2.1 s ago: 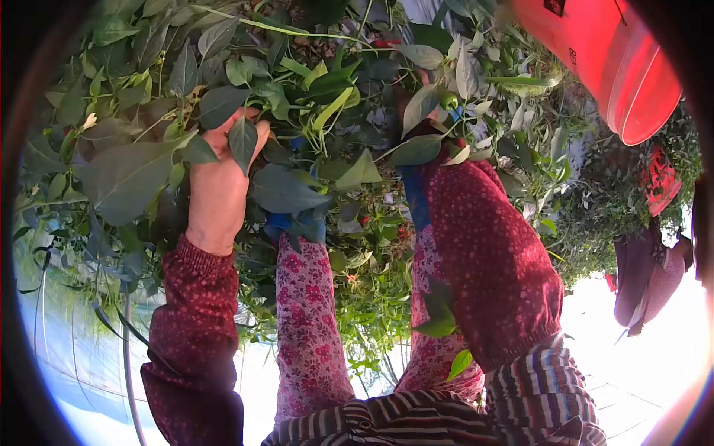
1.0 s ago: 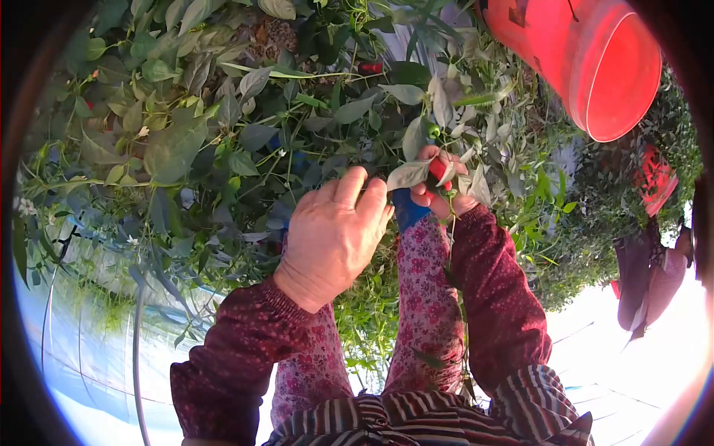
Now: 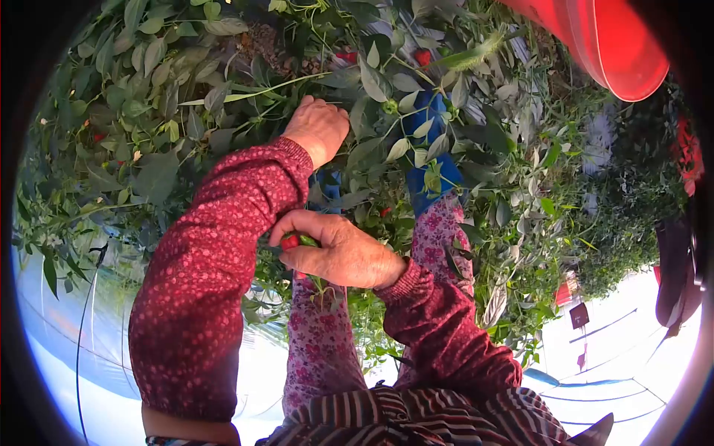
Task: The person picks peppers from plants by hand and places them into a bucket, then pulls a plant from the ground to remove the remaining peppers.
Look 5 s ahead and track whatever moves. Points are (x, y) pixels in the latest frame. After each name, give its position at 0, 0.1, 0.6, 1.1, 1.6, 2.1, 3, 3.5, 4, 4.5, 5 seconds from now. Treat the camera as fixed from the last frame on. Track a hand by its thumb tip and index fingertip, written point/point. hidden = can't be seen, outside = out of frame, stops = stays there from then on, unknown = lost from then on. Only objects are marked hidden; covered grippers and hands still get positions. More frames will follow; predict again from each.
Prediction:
handful of red and green peppers: (296, 241) (298, 245) (333, 229) (314, 197) hidden hidden (281, 212) (257, 258) (278, 175) (270, 179) (330, 144)
left hand: (329, 136)/(332, 127) (322, 143)/(324, 135) (268, 138)/(288, 127) (252, 167)/(292, 137) (293, 166)/(306, 153) (346, 96)/(343, 88) (311, 116)/(312, 103) (223, 212)/(220, 172) (282, 232)/(268, 211) (285, 258)/(279, 258) (268, 120)/(268, 92)
right hand: (286, 260)/(277, 247) (290, 263)/(281, 247) (332, 242)/(324, 228) (319, 206)/(304, 162) (294, 237)/(291, 226) (289, 255)/(287, 249) (268, 236)/(256, 227) (230, 203)/(219, 217) (290, 124)/(275, 138) (287, 124)/(274, 145) (350, 104)/(326, 113)

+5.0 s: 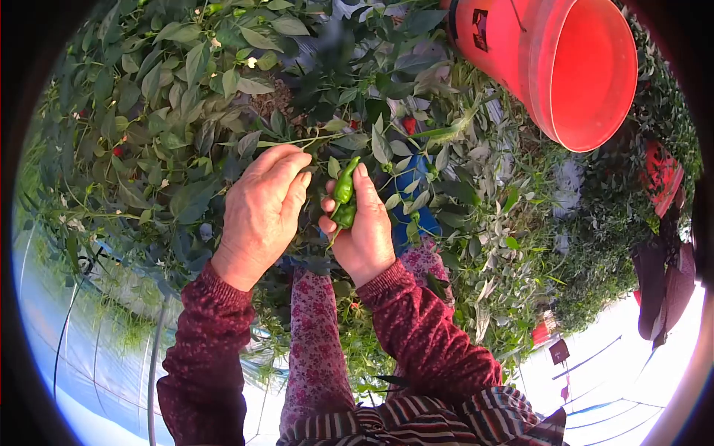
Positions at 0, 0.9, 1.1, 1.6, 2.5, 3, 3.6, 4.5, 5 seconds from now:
handful of red and green peppers: (345, 198) (354, 195) (357, 195) (347, 195) (333, 199) (303, 226) hidden hidden hidden
left hand: (309, 177)/(309, 156) (424, 101)/(427, 95) (438, 85)/(432, 79) (446, 71)/(442, 70) (247, 151)/(234, 144) (293, 266)/(270, 230) (299, 298)/(301, 283) (294, 265)/(284, 259) (235, 232)/(226, 227)
right hand: (362, 170)/(343, 175) (376, 187)/(363, 177) (374, 171)/(354, 180) (365, 168)/(345, 177) (350, 165)/(328, 174) (297, 205)/(295, 207) (307, 265)/(297, 242) (306, 262)/(298, 245) (312, 260)/(305, 245)

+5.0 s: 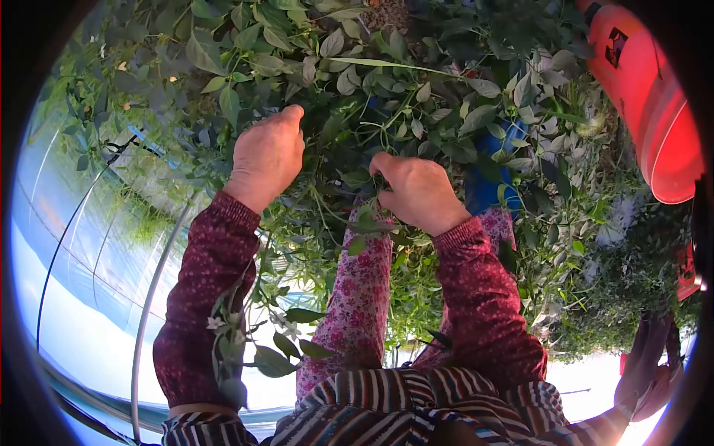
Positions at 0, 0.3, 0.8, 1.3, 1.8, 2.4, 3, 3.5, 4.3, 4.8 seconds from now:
handful of red and green peppers: hidden hidden hidden hidden hidden hidden hidden (384, 177) (376, 194) (486, 215)
handful of green peppers: hidden hidden hidden hidden hidden (289, 153) (289, 179) (290, 199) (289, 209) (346, 258)
left hand: (308, 137)/(298, 128) (299, 159)/(292, 145) (279, 200)/(276, 198) (353, 233)/(371, 221) (348, 130)/(338, 117) (317, 162)/(312, 154) (360, 219)/(369, 200) (313, 198)/(312, 190) (303, 212)/(301, 191) (360, 267)/(358, 207)
right hand: (387, 192)/(385, 173) (386, 192)/(386, 173) (381, 189)/(381, 173) (372, 208)/(350, 188) (381, 209)/(365, 202) (377, 207)/(360, 197) (369, 197)/(356, 180) (369, 191)/(366, 172) (365, 206)/(365, 146) (499, 189)/(497, 162)

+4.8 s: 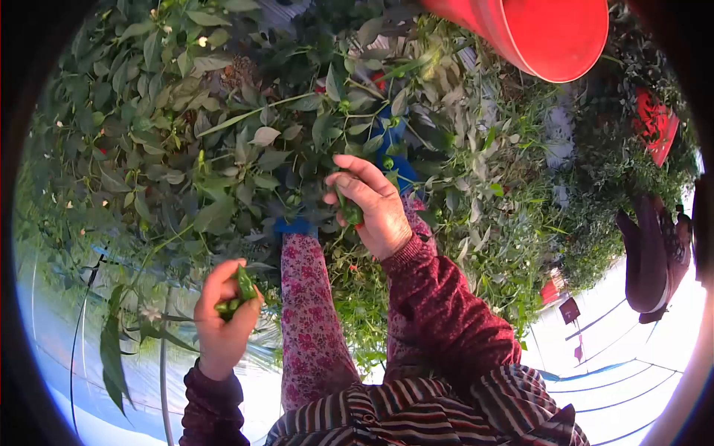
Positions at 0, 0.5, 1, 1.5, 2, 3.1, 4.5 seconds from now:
left hand: (250, 298)/(230, 254) (563, 46)/(533, 28) (316, 212)/(317, 206) (303, 131)/(303, 126) (312, 168)/(309, 157) (201, 229)/(201, 219) (287, 309)/(276, 310)
right hand: (346, 180)/(341, 158) (589, 70)/(567, 54) (338, 211)/(324, 207) (341, 152)/(331, 143) (543, 191)/(552, 160) (234, 206)/(236, 181) (254, 178)/(263, 166)

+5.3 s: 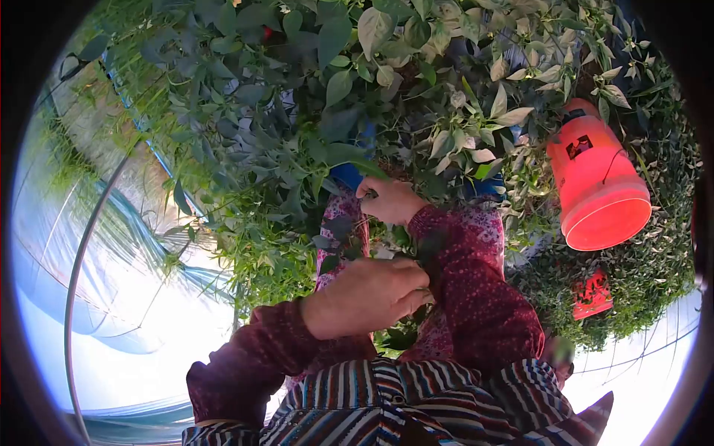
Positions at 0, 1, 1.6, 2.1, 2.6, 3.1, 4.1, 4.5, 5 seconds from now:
handful of green peppers: hidden hidden (270, 181) hidden hidden hidden hidden (330, 122) (332, 158)
left hand: (422, 294)/(420, 286) (294, 167)/(299, 136) (286, 168)/(285, 163) (318, 161)/(318, 156) (304, 191)/(311, 176) (320, 233)/(334, 219) (306, 121)/(307, 111) (321, 138)/(328, 121) (333, 170)/(337, 152)
right hand: (367, 209)/(364, 195) (353, 204)/(342, 192) (348, 214)/(336, 194) (345, 216)/(335, 195) (347, 205)/(333, 185) (327, 206)/(298, 181) (331, 209)/(306, 193) (330, 208)/(308, 195) (324, 204)/(307, 197)

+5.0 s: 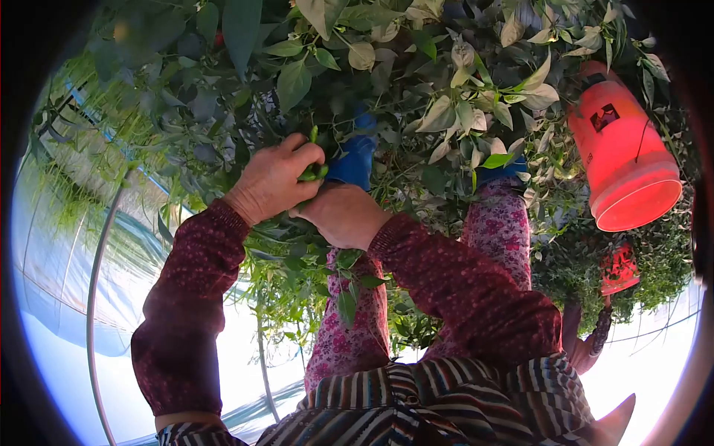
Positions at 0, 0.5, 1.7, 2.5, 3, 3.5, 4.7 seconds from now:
handful of green peppers: (312, 167) (531, 105) (639, 211) hidden hidden hidden hidden
left hand: (316, 182)/(317, 159) (561, 121)/(536, 101) (359, 175)/(359, 152) (267, 179)/(258, 144) (214, 170)/(214, 145) (197, 163)/(201, 143) (305, 133)/(308, 127)
right hand: (315, 219)/(296, 212) (333, 227)/(323, 213) (651, 216)/(655, 201) (379, 162)/(381, 151) (345, 158)/(339, 151) (304, 118)/(308, 116) (295, 189)/(293, 174)

